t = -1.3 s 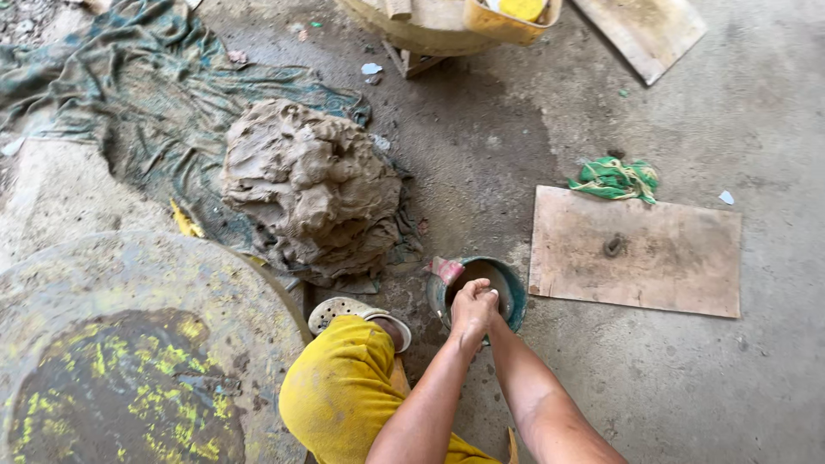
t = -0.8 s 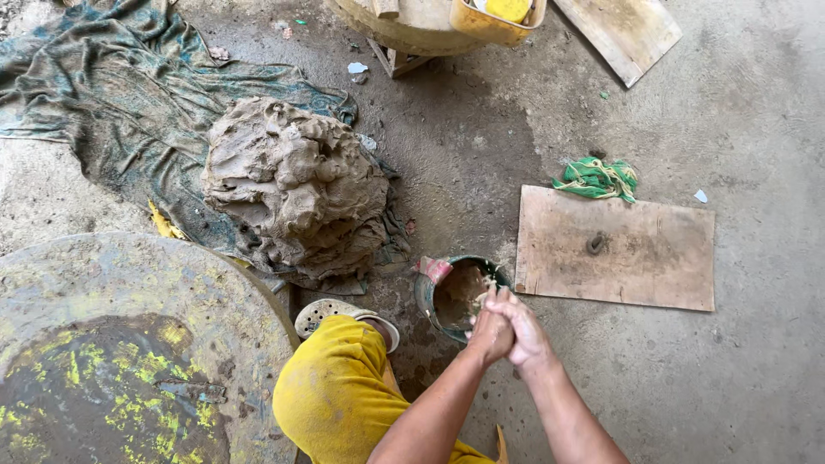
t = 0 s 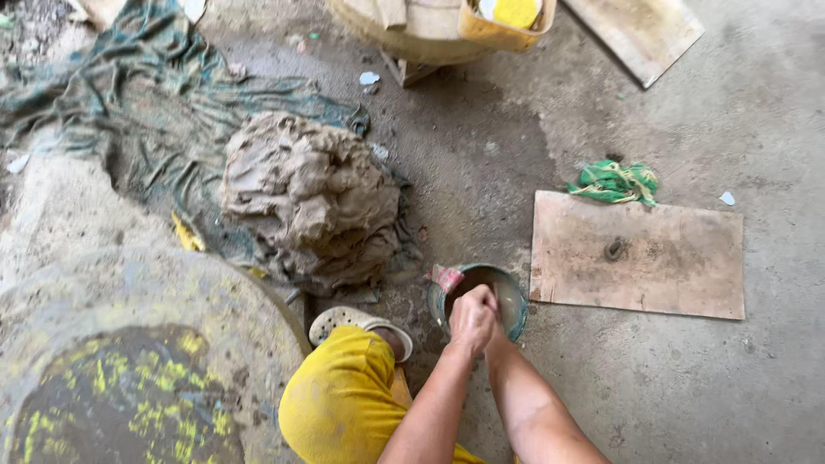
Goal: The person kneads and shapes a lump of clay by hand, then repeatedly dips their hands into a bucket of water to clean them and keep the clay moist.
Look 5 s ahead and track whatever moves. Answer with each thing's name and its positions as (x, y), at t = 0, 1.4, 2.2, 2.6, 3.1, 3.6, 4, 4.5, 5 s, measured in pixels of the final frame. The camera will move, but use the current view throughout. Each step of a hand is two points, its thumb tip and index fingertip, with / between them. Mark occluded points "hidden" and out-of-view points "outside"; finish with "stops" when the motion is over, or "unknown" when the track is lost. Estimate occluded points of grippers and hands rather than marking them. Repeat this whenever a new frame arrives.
left hand: (483, 308)/(493, 306) (470, 279)/(471, 293) (515, 316)/(469, 301) (489, 278)/(484, 279) (473, 283)/(487, 280) (479, 292)/(463, 289) (455, 264)/(487, 271) (514, 292)/(511, 305) (488, 271)/(486, 274)
right hand: (460, 290)/(453, 289) (474, 283)/(473, 298) (462, 267)/(467, 267) (480, 300)/(462, 284) (466, 305)/(471, 285) (501, 291)/(495, 289) (510, 249)/(501, 276) (456, 238)/(468, 247) (477, 302)/(466, 270)

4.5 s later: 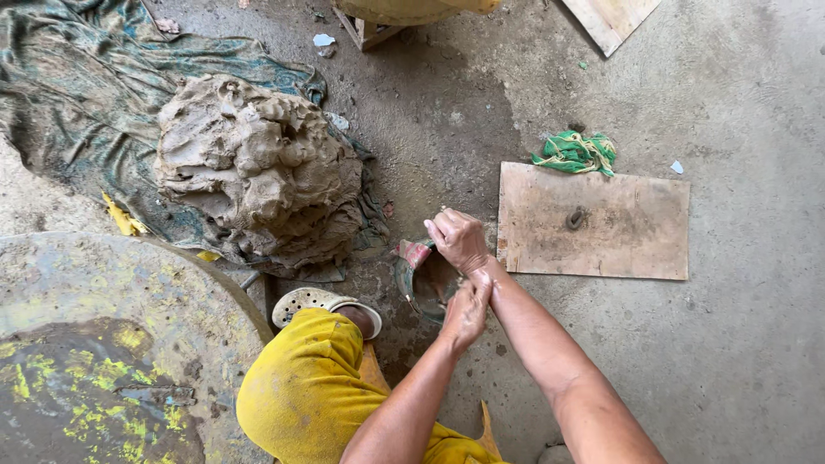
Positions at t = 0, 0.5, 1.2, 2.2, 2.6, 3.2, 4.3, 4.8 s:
left hand: (487, 277)/(484, 288) (461, 256)/(458, 258) (480, 288)/(468, 267) (467, 299)/(461, 283) (464, 271)/(445, 258) (476, 259)/(463, 257) (172, 159)/(196, 141) (221, 152)/(276, 91)
right hand: (427, 222)/(440, 231) (450, 288)/(438, 255) (439, 263)/(426, 260) (433, 258)/(427, 255) (471, 273)/(453, 265) (453, 211)/(422, 203) (340, 172)/(327, 153) (292, 180)/(196, 145)

